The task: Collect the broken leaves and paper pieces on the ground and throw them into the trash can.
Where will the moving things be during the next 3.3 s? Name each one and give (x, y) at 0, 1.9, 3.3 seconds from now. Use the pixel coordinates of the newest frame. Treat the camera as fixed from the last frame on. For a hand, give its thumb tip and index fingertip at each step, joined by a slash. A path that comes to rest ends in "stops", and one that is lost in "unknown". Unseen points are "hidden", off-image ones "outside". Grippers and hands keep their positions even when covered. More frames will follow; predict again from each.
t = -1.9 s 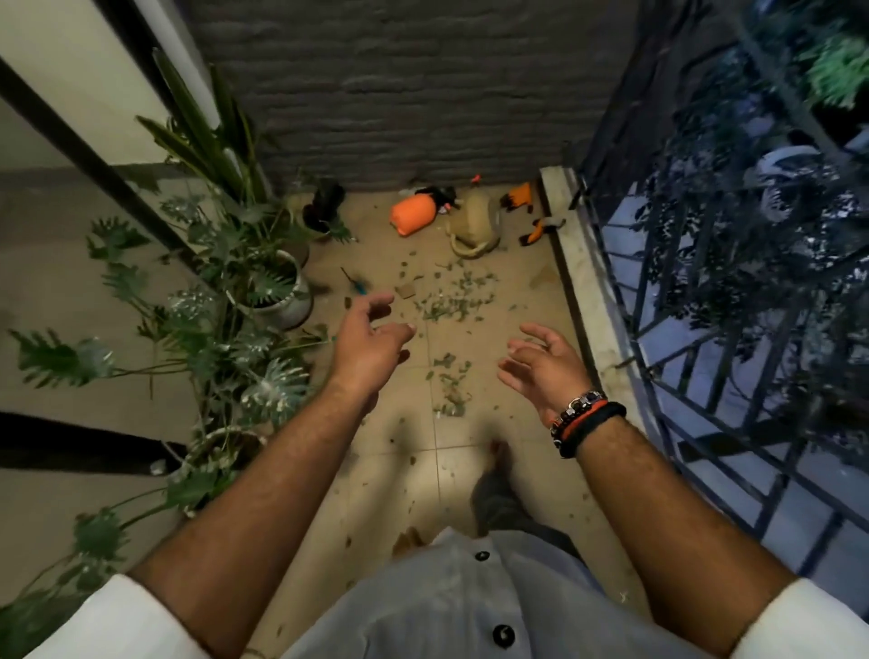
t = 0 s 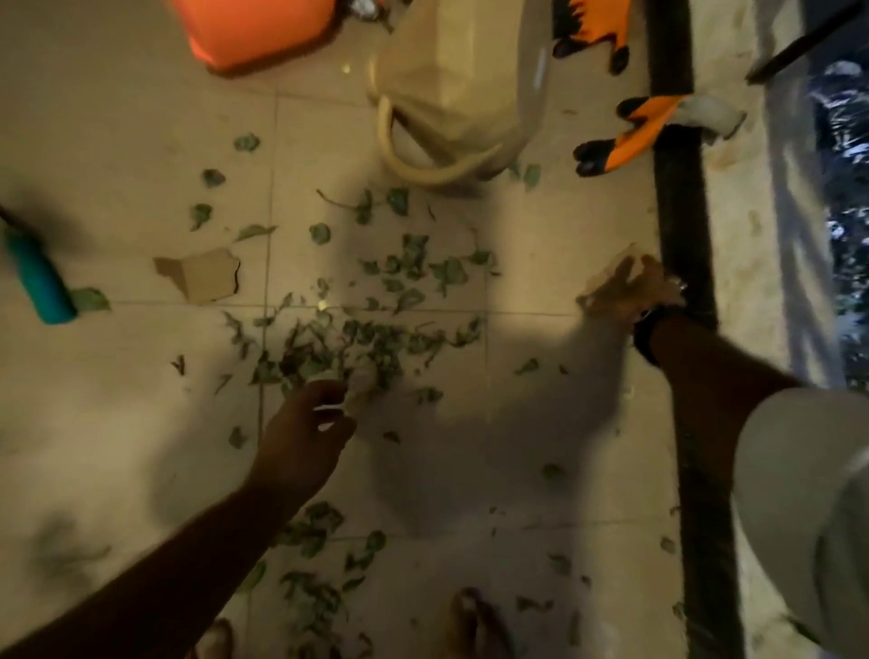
blue and white cardboard scrap: (611, 281) (334, 477) (430, 487)
brown cardboard scrap: (201, 274) (334, 433) hidden
left hand: (351, 414)/(346, 385) (296, 455)/(319, 432) (318, 532)/(309, 509)
right hand: (574, 286)/(638, 271) (358, 459)/(356, 435) (342, 531)/(351, 512)

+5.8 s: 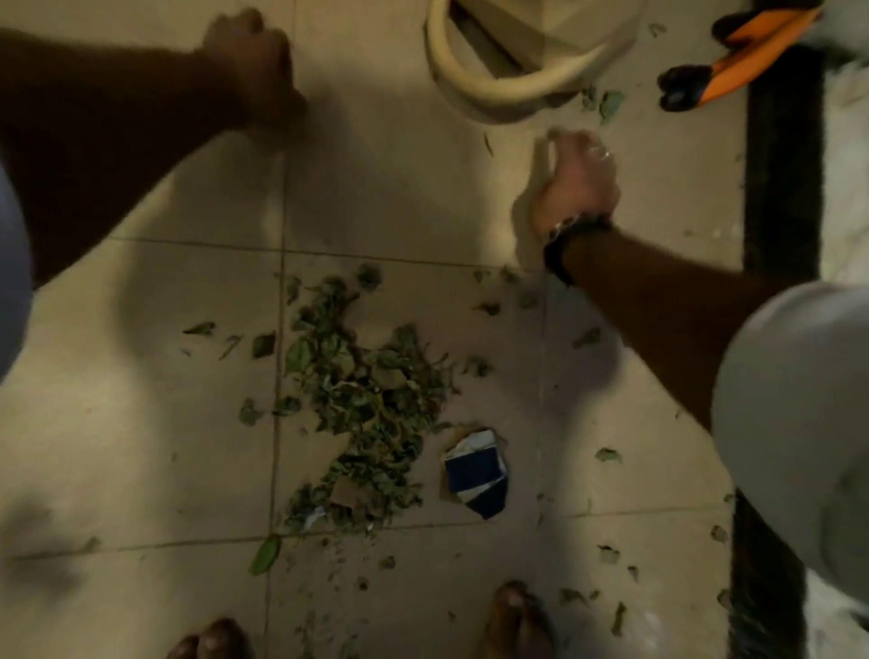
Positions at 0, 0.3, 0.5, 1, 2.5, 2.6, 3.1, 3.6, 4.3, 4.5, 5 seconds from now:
blue and white cardboard scrap: (475, 473) (475, 473) (475, 473) (475, 473) (475, 473) (475, 473) (398, 481) hidden hidden hidden hidden
large bunch of broken leaves: (364, 408) (375, 404) (374, 424) (372, 448) (374, 537) (374, 543) (392, 518) hidden hidden hidden hidden

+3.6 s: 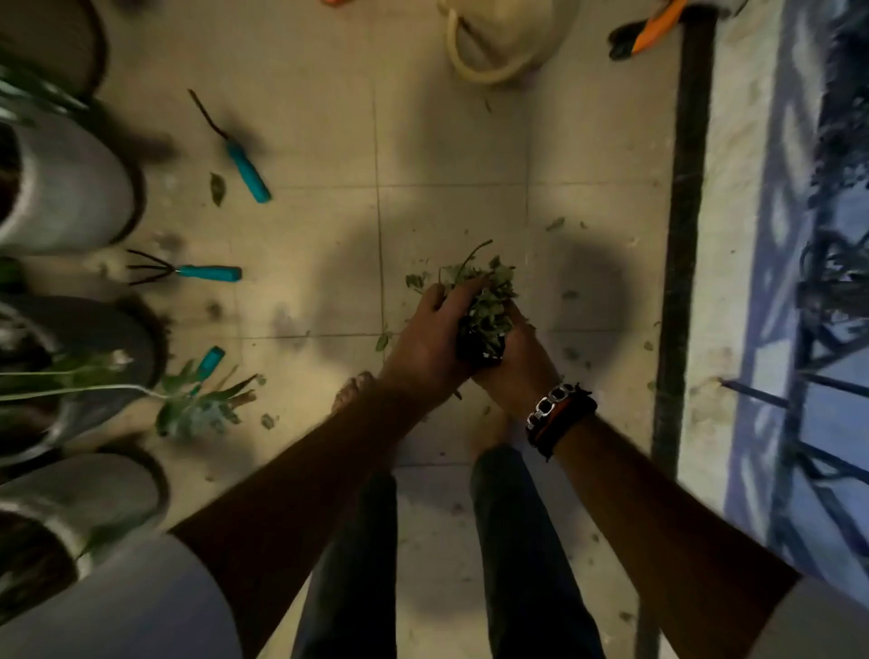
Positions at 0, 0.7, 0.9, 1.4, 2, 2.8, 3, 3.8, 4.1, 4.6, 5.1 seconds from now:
large bunch of broken leaves: (486, 310) hidden hidden hidden hidden outside outside outside outside outside outside

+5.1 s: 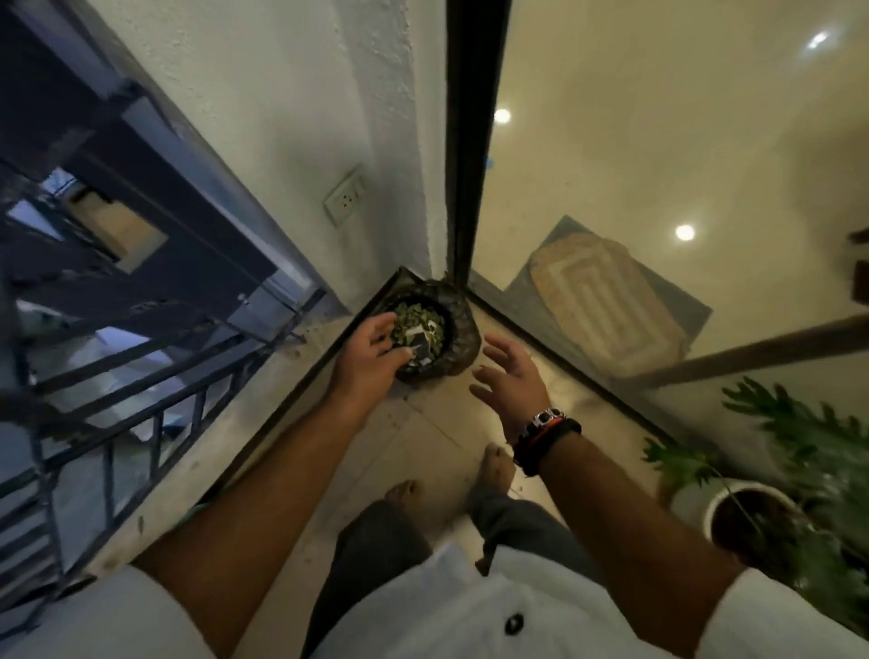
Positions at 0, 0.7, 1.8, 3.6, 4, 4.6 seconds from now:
left hand: (407, 350)/(395, 314) (563, 566)/(587, 519) outside unknown
right hand: (476, 372)/(482, 338) outside outside unknown

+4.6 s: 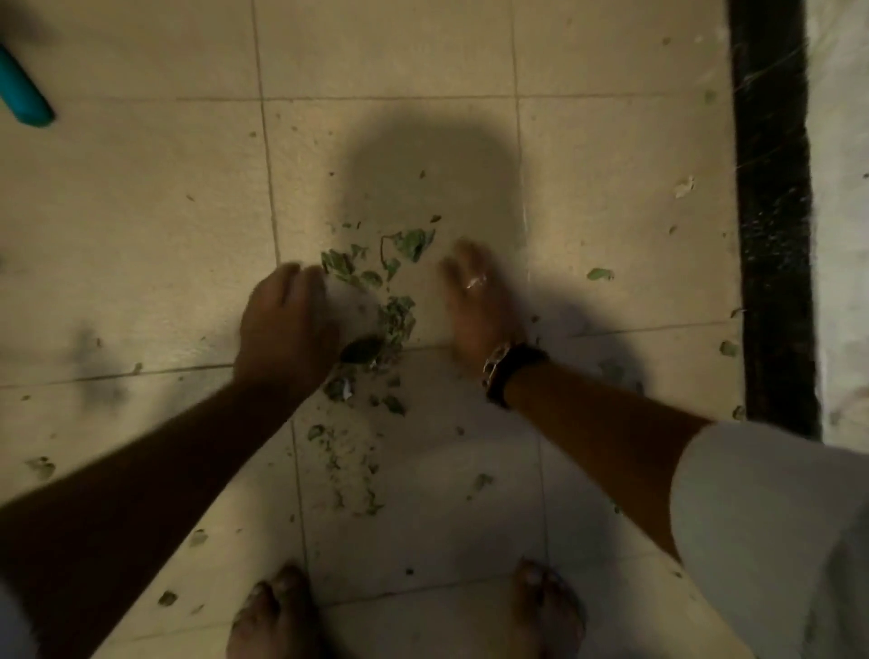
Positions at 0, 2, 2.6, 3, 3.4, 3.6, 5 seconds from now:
small bunch of leaf bits: (376, 306) (374, 403) (351, 393) (367, 392) (371, 422) (371, 465) (360, 509)
left hand: (334, 322)/(311, 270) (366, 393)/(348, 340) (464, 409)/(454, 346) (345, 426)/(324, 375) (300, 430)/(277, 377) (349, 471)/(358, 399) (254, 650)/(264, 582)
right hand: (459, 308)/(451, 261) (543, 458)/(511, 397) (512, 483)/(480, 431) (427, 438)/(422, 385) (411, 359)/(397, 296) (364, 443)/(352, 394) (394, 562)/(374, 513)

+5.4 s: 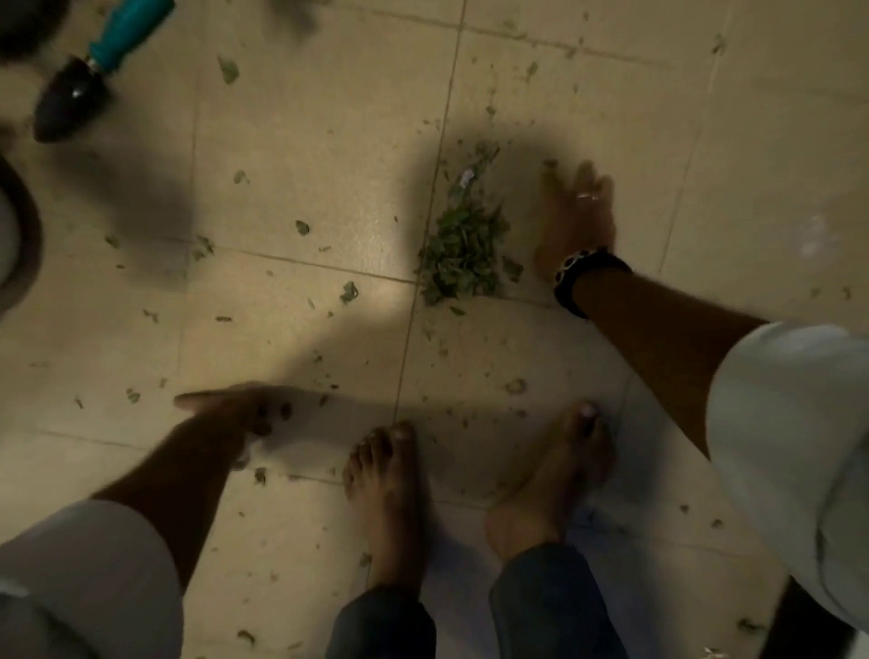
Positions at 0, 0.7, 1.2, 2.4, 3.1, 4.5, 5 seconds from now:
small bunch of leaf bits: (463, 250) (463, 250) (463, 250) (440, 321) (312, 434) outside outside
left hand: (421, 447)/(407, 417) (312, 310)/(274, 248) (325, 269)/(320, 206) (435, 342)/(440, 313) (267, 531)/(252, 460) outside outside
right hand: (538, 234)/(549, 178) (482, 210)/(474, 149) (529, 265)/(520, 193) (439, 334)/(436, 306) (261, 519)/(241, 449) outside outside

